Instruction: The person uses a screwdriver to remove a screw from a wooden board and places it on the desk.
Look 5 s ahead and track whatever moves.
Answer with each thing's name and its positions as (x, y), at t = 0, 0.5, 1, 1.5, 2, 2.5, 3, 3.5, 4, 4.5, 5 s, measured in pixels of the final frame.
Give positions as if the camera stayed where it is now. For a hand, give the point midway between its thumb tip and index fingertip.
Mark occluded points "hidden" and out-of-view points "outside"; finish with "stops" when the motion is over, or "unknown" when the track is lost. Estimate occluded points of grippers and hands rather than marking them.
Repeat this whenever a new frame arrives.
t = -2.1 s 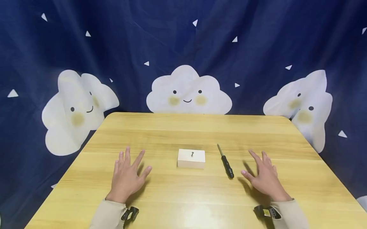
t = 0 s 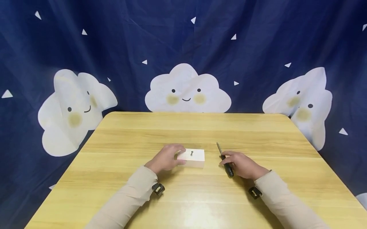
black-handled screwdriver: (225, 162) (225, 162) (225, 161) (224, 156) (225, 149) (225, 143) (225, 138) (221, 135) (212, 135) (207, 134) (206, 134)
right hand: (225, 165) (225, 170) (225, 165) (224, 160) (224, 151) (226, 141) (227, 130) (224, 126) (217, 124) (212, 123) (209, 124)

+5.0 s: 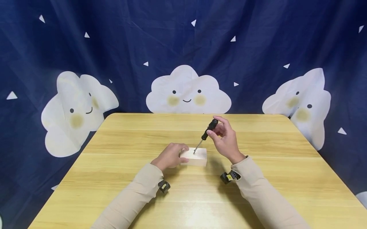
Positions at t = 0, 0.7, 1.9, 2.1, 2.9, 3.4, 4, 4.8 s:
black-handled screwdriver: (206, 134) (202, 135) (200, 136) stops
right hand: (210, 124) (204, 126) (198, 124) (198, 123) (194, 125) (197, 125) (198, 124) (195, 126)

